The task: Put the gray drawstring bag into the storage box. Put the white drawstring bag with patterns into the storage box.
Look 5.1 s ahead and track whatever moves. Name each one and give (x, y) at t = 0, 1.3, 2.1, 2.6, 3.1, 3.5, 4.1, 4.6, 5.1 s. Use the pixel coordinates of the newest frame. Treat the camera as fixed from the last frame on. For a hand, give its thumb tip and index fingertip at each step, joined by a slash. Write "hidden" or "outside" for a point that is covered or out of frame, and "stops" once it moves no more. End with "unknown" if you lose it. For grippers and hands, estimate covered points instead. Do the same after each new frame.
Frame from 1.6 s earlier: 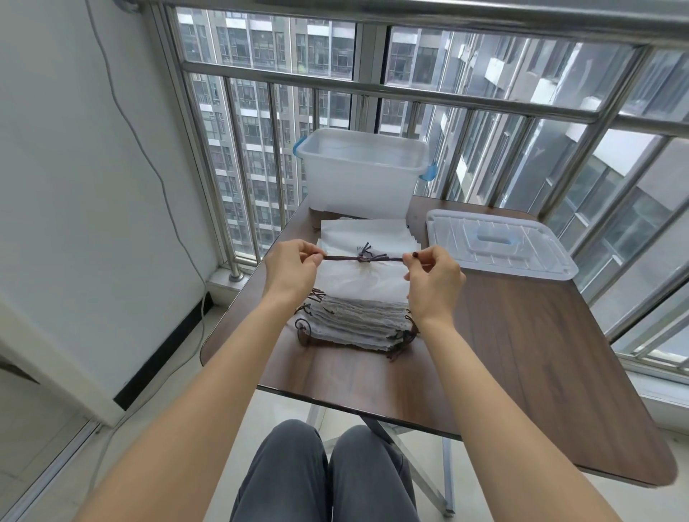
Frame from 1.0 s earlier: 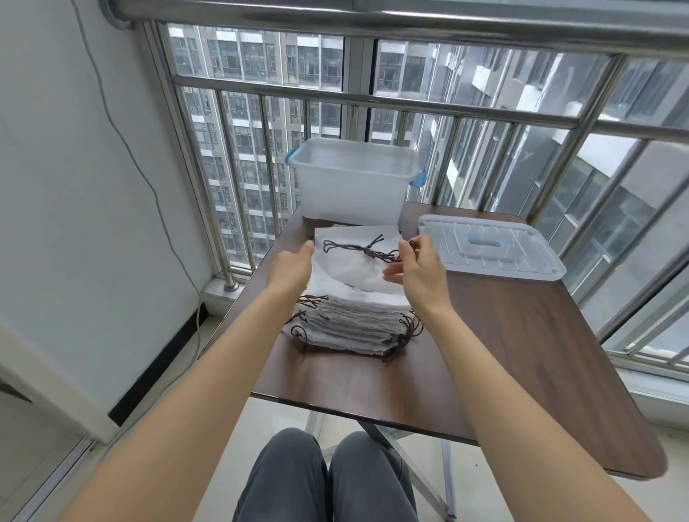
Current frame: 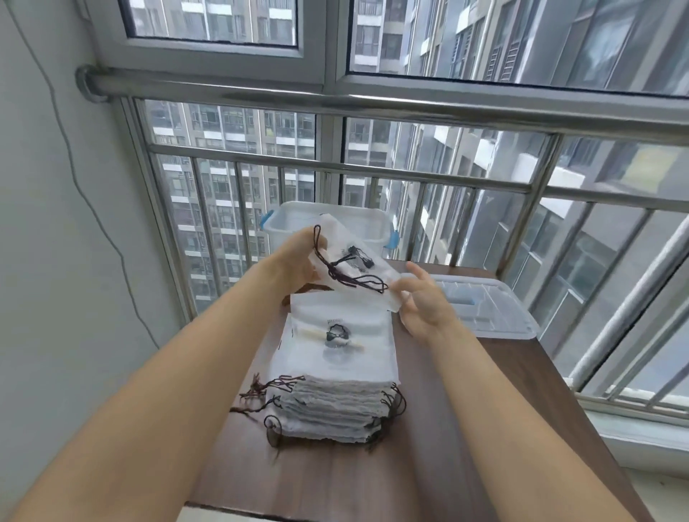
grayish-white drawstring bag with brown cord: (353, 262) (336, 232) (339, 248) stops
white drawstring bag with cartoon print: (338, 338) (338, 338) (338, 338) (338, 338) (338, 338) (345, 333) (353, 348) stops
left hand: (326, 250)/(333, 248) (314, 231)/(298, 221) (323, 234)/(323, 235) (334, 237)/(337, 232) (327, 371)/(324, 362) (307, 352)/(313, 349) (301, 314)/(302, 319) (313, 325)/(314, 317) (299, 316)/(308, 325)
right hand: (386, 290)/(400, 264) (366, 222)/(358, 226) (357, 229)/(356, 235) (375, 250)/(366, 244) (384, 374)/(365, 353) (386, 372)/(381, 365) (404, 345)/(400, 351) (407, 338)/(405, 340) (418, 344)/(416, 346)

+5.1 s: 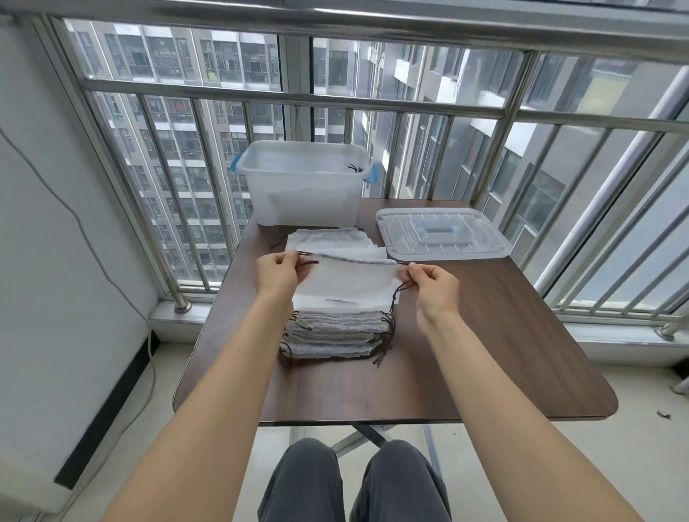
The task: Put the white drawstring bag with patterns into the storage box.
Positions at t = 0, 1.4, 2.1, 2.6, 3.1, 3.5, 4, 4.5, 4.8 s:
left hand: (292, 252)/(304, 258) (334, 255)/(300, 271) (304, 248)/(288, 272) (303, 242)/(295, 262) (340, 251)/(359, 261) (364, 243)/(375, 252) (350, 250)/(358, 237) (357, 261)/(374, 263) (331, 270)/(352, 264)
right hand: (411, 266)/(410, 266) (381, 259)/(398, 272) (400, 259)/(403, 278) (403, 254)/(417, 277) (387, 249)/(386, 269) (370, 258)/(356, 263) (369, 274)/(364, 287) (358, 289)/(355, 293) (364, 283)/(363, 293)

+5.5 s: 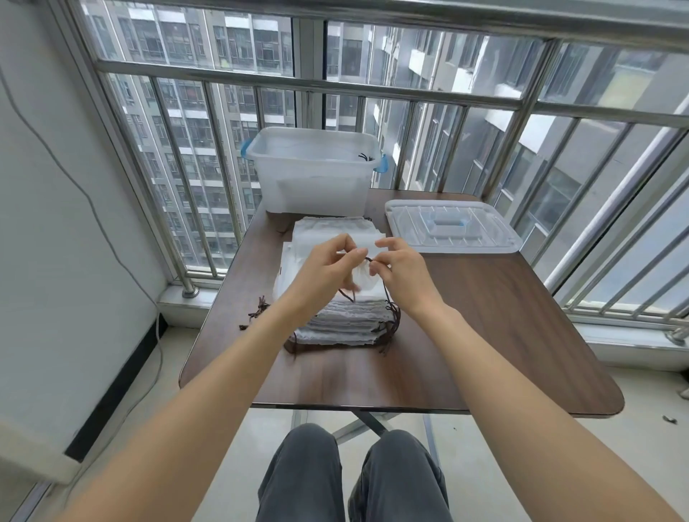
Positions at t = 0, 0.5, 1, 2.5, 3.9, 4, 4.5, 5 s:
left hand: (364, 250)/(353, 264) (319, 250)/(322, 263) (309, 239)/(313, 251) (358, 253)/(373, 245) (345, 238)/(354, 241) (341, 240)/(356, 233) (325, 241)/(325, 248) (315, 243)/(316, 252)
right hand: (376, 262)/(374, 275) (398, 256)/(393, 266) (398, 259)/(392, 272) (362, 252)/(355, 261) (364, 244)/(370, 250) (364, 246)/(368, 252) (379, 245)/(385, 251) (386, 245)/(393, 254)

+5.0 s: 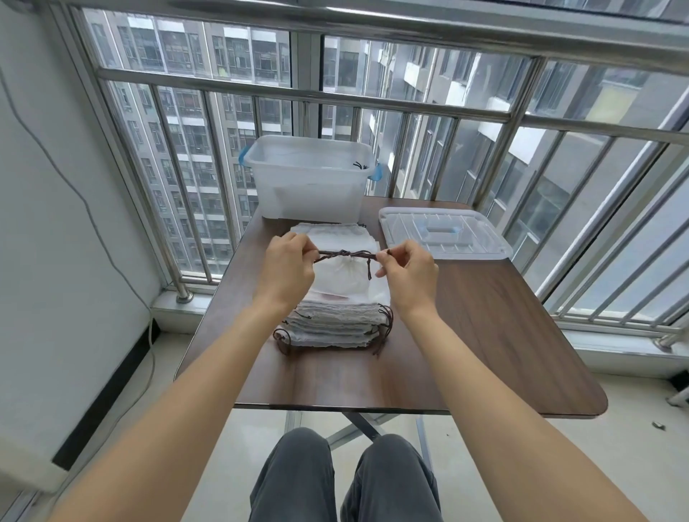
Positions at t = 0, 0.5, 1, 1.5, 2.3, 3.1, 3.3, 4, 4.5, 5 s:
white drawstring bag with cartoon print: (342, 277) (359, 266) (352, 235) (347, 167) (318, 169) (316, 173) (320, 176) hidden hidden hidden
white drawstring bag with cartoon print: hidden hidden (332, 275) (332, 275) (332, 275) (332, 275) (332, 275) (332, 275) (337, 268) (338, 261)
left hand: (310, 247)/(311, 256) (343, 266)/(334, 260) (319, 232)/(309, 234) (303, 173)/(295, 160) (282, 163)/(281, 168) (295, 162)/(297, 166) (307, 139)/(308, 142) (316, 285)/(320, 276) (307, 268)/(310, 274) (291, 234)/(292, 234)
right hand: (379, 250)/(385, 258) (382, 235)/(390, 252) (393, 239)/(392, 224) (398, 169)/(395, 161) (355, 158)/(349, 157) (342, 161)/(338, 164) (340, 152)/(335, 149) (370, 297)/(360, 289) (377, 275)/(377, 282) (385, 258)/(383, 251)

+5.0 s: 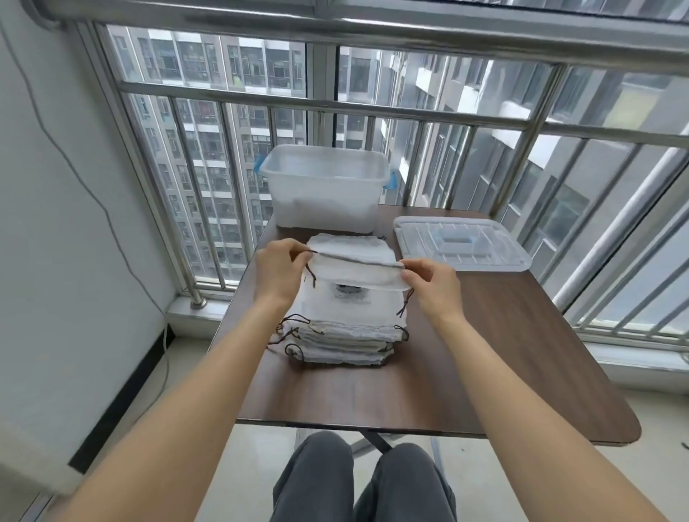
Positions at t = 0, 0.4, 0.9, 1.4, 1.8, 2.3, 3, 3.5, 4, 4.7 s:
white drawstring bag with cartoon print: (353, 272) (353, 283) (356, 299) (355, 301) (355, 278) (354, 280) (357, 297) (355, 295) (350, 292) (356, 289)
left hand: (307, 247)/(307, 247) (286, 260)/(292, 255) (307, 263)/(309, 263) (347, 284)/(316, 278) (336, 255)/(310, 275) (333, 251)/(313, 277) (355, 258)/(375, 265) (369, 260)/(382, 260) (367, 257)/(381, 264) (361, 258)/(345, 278)
right hand: (402, 272)/(400, 264) (423, 266)/(417, 267) (392, 255)/(389, 262) (368, 286)/(388, 280) (391, 264)/(407, 281) (397, 265)/(408, 286) (377, 269)/(366, 273) (366, 295)/(366, 300) (363, 292)/(362, 291) (370, 280)/(368, 281)

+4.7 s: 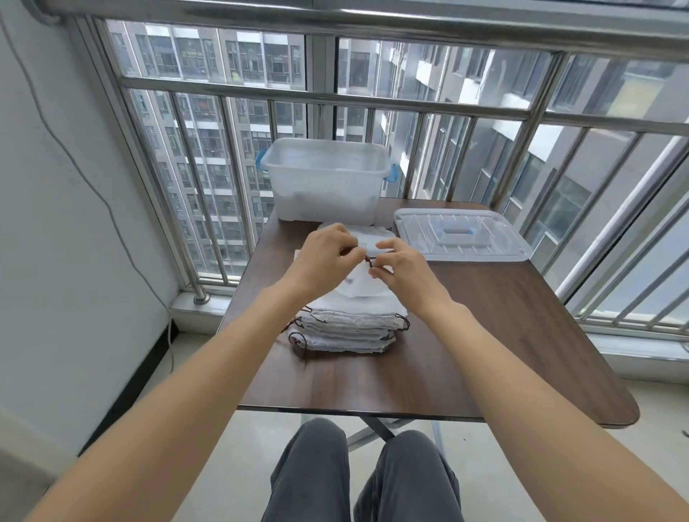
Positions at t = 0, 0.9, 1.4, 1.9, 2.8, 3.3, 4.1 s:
white drawstring bag with cartoon print: (357, 280) (359, 282) (366, 281) (365, 280) (366, 283) stops
left hand: (362, 247)/(346, 267) (301, 235)/(299, 251) (349, 231)/(368, 241) (352, 240)/(380, 233) (371, 253)/(370, 253) (378, 240)/(373, 245) (364, 248)/(361, 240)
right hand: (371, 269)/(369, 271) (400, 264)/(400, 274) (397, 245)/(389, 255) (387, 232)/(385, 237) (381, 254)/(372, 247) (376, 254)/(370, 247) (378, 251)/(377, 248)

